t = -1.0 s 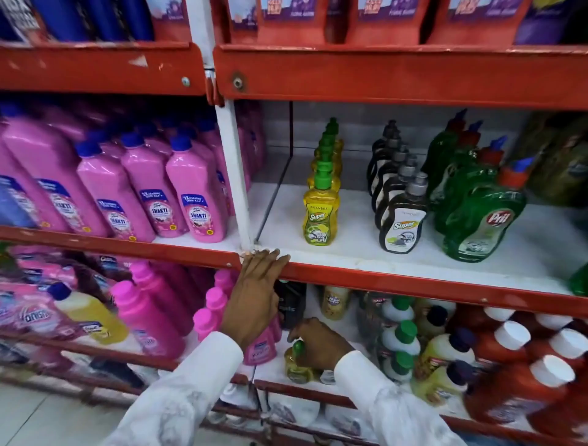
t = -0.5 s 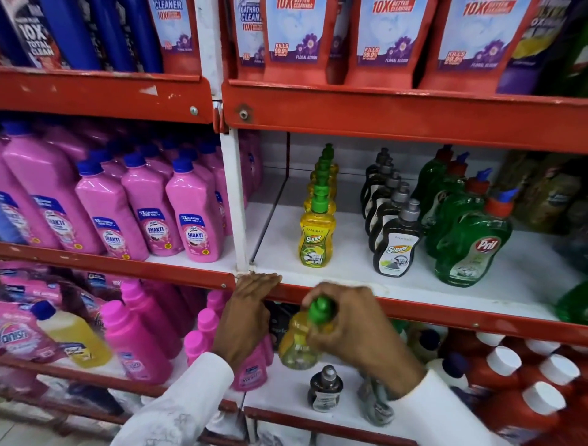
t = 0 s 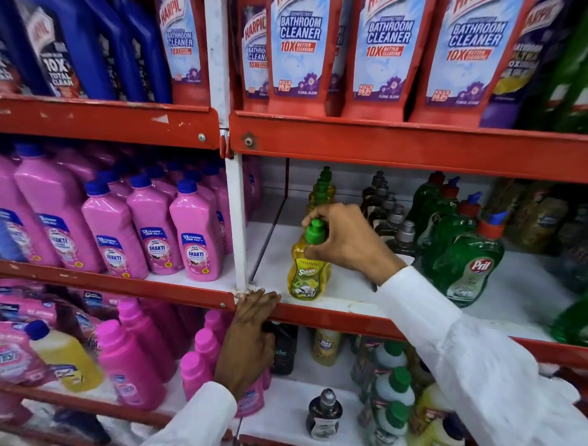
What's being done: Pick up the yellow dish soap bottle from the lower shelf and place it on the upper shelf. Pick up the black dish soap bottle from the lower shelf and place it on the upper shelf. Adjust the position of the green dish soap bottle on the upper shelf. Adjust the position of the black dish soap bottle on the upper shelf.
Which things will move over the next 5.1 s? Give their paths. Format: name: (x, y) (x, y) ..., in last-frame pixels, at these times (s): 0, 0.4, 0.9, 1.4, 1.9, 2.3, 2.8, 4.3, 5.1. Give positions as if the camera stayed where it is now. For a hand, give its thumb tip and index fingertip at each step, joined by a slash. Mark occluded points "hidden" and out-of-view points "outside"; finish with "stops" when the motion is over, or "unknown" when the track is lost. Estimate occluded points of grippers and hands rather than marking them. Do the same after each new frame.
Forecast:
black dish soap bottle with grey cap: (324, 417) (324, 417) (324, 417) (336, 403) (417, 296) (386, 282) stops
green Pril dish soap bottle: (574, 324) (574, 324) (574, 324) (574, 324) (574, 324) (574, 324) (574, 324) (498, 289) (490, 286)
left hand: (263, 335)/(279, 294) (289, 340)/(293, 300) (321, 334)/(337, 306) (317, 336)/(339, 307) (328, 342)/(343, 312) (333, 344)/(343, 309) (416, 380)/(426, 327) (454, 327)/(443, 296) (470, 321)/(459, 289)
right hand: (304, 255)/(305, 229) (310, 257)/(306, 225) (344, 386)/(345, 371) (333, 405)/(334, 388) (413, 276)/(425, 244) (377, 259)/(385, 238) (468, 314)/(491, 288) (496, 305)/(514, 285) (503, 315)/(527, 296)

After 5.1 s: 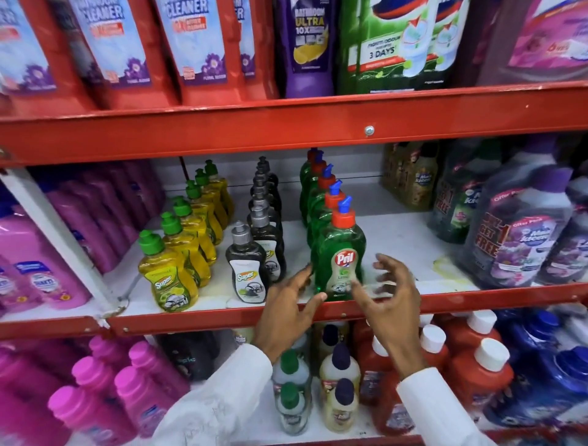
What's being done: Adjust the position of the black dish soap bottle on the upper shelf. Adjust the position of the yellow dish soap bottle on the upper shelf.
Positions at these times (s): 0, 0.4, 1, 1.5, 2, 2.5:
black dish soap bottle with grey cap: (247, 269) (247, 269) (268, 270) stops
left hand: (325, 294)/(317, 265) (240, 288)/(227, 263) (256, 296)/(251, 274) (153, 305)/(149, 295) (157, 305)/(155, 282) (165, 302)/(163, 278)
right hand: (354, 282)/(376, 259) (267, 293)/(270, 268) (281, 291)/(281, 279) (235, 288)/(228, 277) (178, 295)/(186, 277) (182, 294)/(191, 276)

